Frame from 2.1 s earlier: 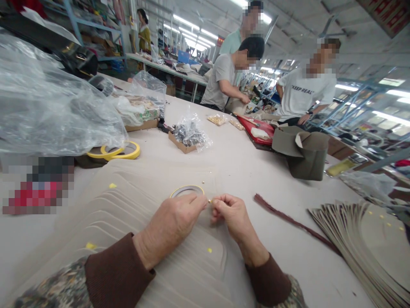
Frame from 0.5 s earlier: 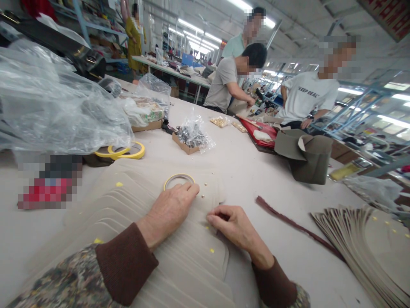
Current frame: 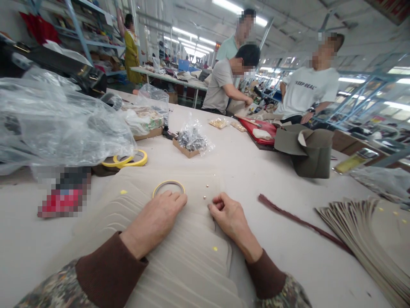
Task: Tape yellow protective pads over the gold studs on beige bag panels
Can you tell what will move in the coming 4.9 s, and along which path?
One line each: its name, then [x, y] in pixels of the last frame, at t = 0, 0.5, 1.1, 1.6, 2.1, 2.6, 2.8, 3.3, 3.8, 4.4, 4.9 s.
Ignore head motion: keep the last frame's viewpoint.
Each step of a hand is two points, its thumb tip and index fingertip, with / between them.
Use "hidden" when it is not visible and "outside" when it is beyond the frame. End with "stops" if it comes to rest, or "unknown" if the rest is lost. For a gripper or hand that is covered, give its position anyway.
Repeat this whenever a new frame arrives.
yellow tape roll: [168, 193] [168, 197] [186, 203] [188, 204] [180, 199] [179, 199] [179, 199] [180, 199] [186, 202] [190, 202] [184, 199]
left hand: [179, 206]/[182, 211] [180, 205]/[183, 212] [198, 211]/[205, 199] [198, 209]/[198, 216] [191, 211]/[194, 214] [191, 212]/[195, 215] [191, 211]/[194, 214] [190, 211]/[195, 214] [199, 211]/[208, 197] [200, 210]/[201, 217] [194, 212]/[197, 216]
right hand: [212, 206]/[213, 204] [214, 200]/[214, 199] [210, 209]/[204, 205] [209, 210]/[205, 214] [212, 215]/[215, 220] [211, 215]/[209, 217] [214, 213]/[214, 212] [211, 215]/[209, 220] [214, 206]/[210, 205] [210, 211]/[208, 215] [213, 209]/[214, 215]

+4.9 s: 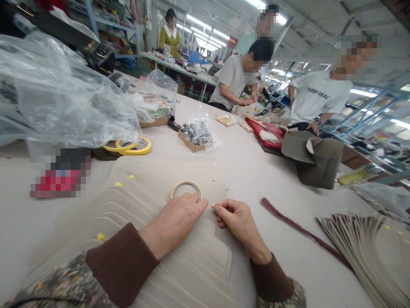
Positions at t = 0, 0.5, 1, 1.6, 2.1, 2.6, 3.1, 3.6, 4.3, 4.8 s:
yellow tape roll: [186, 193] [186, 193] [182, 185] [195, 197] [196, 198] [190, 192] [189, 193] [190, 193] [194, 197] [196, 196]
left hand: [197, 208]/[199, 213] [196, 209]/[200, 213] [192, 197]/[197, 200] [206, 209]/[214, 202] [205, 209]/[206, 217] [199, 211]/[203, 213] [199, 210]/[202, 213] [197, 209]/[202, 212] [205, 210]/[212, 202] [204, 206]/[205, 213]
right hand: [216, 208]/[216, 213] [216, 204]/[216, 201] [214, 208]/[210, 211] [216, 209]/[210, 207] [214, 208]/[214, 212] [219, 207]/[218, 211] [217, 204]/[214, 201] [217, 205]/[212, 207] [216, 209]/[209, 208] [214, 203]/[214, 207]

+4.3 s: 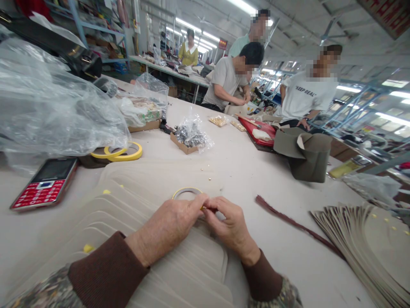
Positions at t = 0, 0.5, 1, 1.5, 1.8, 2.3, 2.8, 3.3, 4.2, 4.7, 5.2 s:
yellow tape roll: [187, 200] [188, 199] [183, 197] [182, 197] [181, 196] [177, 186] [188, 192] [190, 198] [187, 194] [189, 197] [187, 197]
left hand: [198, 212]/[206, 203] [197, 208]/[199, 215] [192, 212]/[196, 216] [192, 213]/[195, 216] [191, 212]/[194, 217] [186, 199]/[191, 201] [196, 203]/[203, 199] [199, 208]/[203, 205] [197, 210]/[199, 213] [197, 212]/[200, 217] [198, 212]/[200, 216]
right hand: [209, 211]/[202, 210] [207, 205]/[207, 209] [208, 198]/[207, 203] [208, 196]/[208, 194] [209, 198]/[208, 203] [207, 204]/[204, 207] [213, 203]/[209, 201] [209, 207]/[203, 209] [215, 208]/[217, 213] [215, 210]/[212, 212] [216, 212]/[213, 215]

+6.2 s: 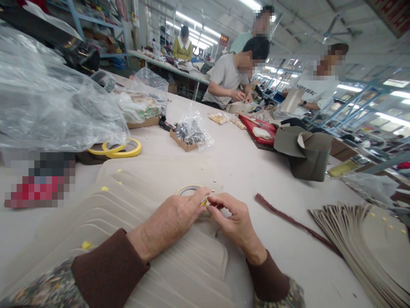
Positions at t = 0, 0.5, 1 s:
yellow tape roll: [192, 198] [189, 196] [185, 193]
left hand: [202, 207]/[210, 195] [201, 203]/[201, 209] [193, 208]/[196, 212]
right hand: [213, 208]/[207, 204] [211, 206]/[207, 209] [217, 196]/[217, 200]

